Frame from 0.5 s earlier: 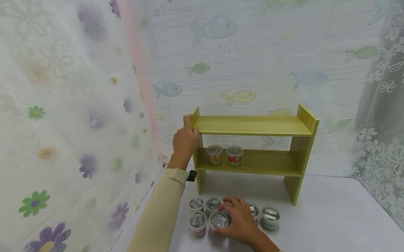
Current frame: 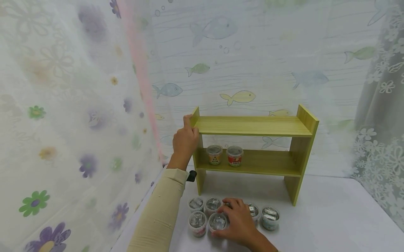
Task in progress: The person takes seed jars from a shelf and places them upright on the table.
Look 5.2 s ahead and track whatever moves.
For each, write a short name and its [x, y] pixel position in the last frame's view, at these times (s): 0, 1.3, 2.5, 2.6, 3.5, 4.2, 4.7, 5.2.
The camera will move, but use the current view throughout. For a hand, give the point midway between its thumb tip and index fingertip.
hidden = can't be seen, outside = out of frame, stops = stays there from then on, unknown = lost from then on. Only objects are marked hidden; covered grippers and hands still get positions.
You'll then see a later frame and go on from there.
right hand: [213, 223] [214, 215] [229, 166] [231, 163] [233, 148] [233, 152] [234, 155] [236, 158]

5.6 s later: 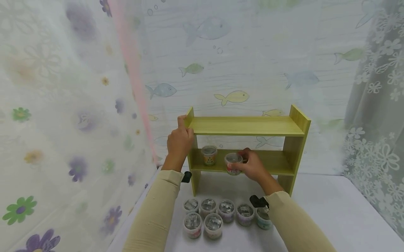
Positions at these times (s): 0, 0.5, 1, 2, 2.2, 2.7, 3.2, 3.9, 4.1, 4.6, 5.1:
seed jar with red label: [234, 163] [234, 165] [235, 167] [236, 181] [235, 185] [235, 193] [235, 202] [233, 212] [234, 215] [233, 220] [234, 225]
right hand: [231, 159] [232, 161] [232, 163] [232, 179] [232, 182] [232, 191] [231, 200] [228, 209] [228, 213] [228, 218] [228, 222]

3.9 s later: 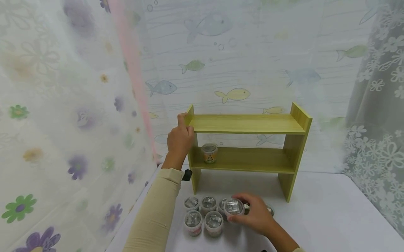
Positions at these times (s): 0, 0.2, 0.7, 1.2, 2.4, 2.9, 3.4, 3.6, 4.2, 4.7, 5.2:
seed jar with red label: [234, 210] [234, 213] [234, 218] [234, 223] stops
right hand: [228, 207] [228, 211] [228, 216] [228, 220] [229, 224] [229, 222] [228, 221] [229, 221] [227, 217] [223, 197] [219, 172]

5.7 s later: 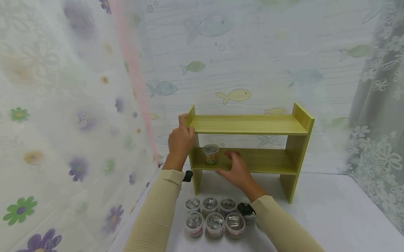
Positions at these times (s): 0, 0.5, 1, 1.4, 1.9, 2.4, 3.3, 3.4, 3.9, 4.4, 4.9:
seed jar with yellow label: [211, 154] [211, 154] [211, 155] [213, 155] [224, 155] [224, 155] [232, 160] [234, 161] [238, 165] [245, 173] [253, 185]
right hand: [218, 161] [215, 155] [209, 153] [212, 153] [223, 153] [220, 149] [227, 156] [227, 156] [234, 163] [241, 172] [247, 183]

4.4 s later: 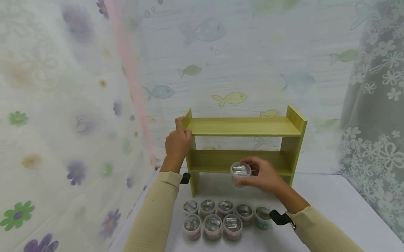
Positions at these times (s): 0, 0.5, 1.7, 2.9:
seed jar with yellow label: [241, 174] [248, 185] [255, 224] [265, 244]
right hand: [237, 172] [243, 183] [250, 221] [258, 243]

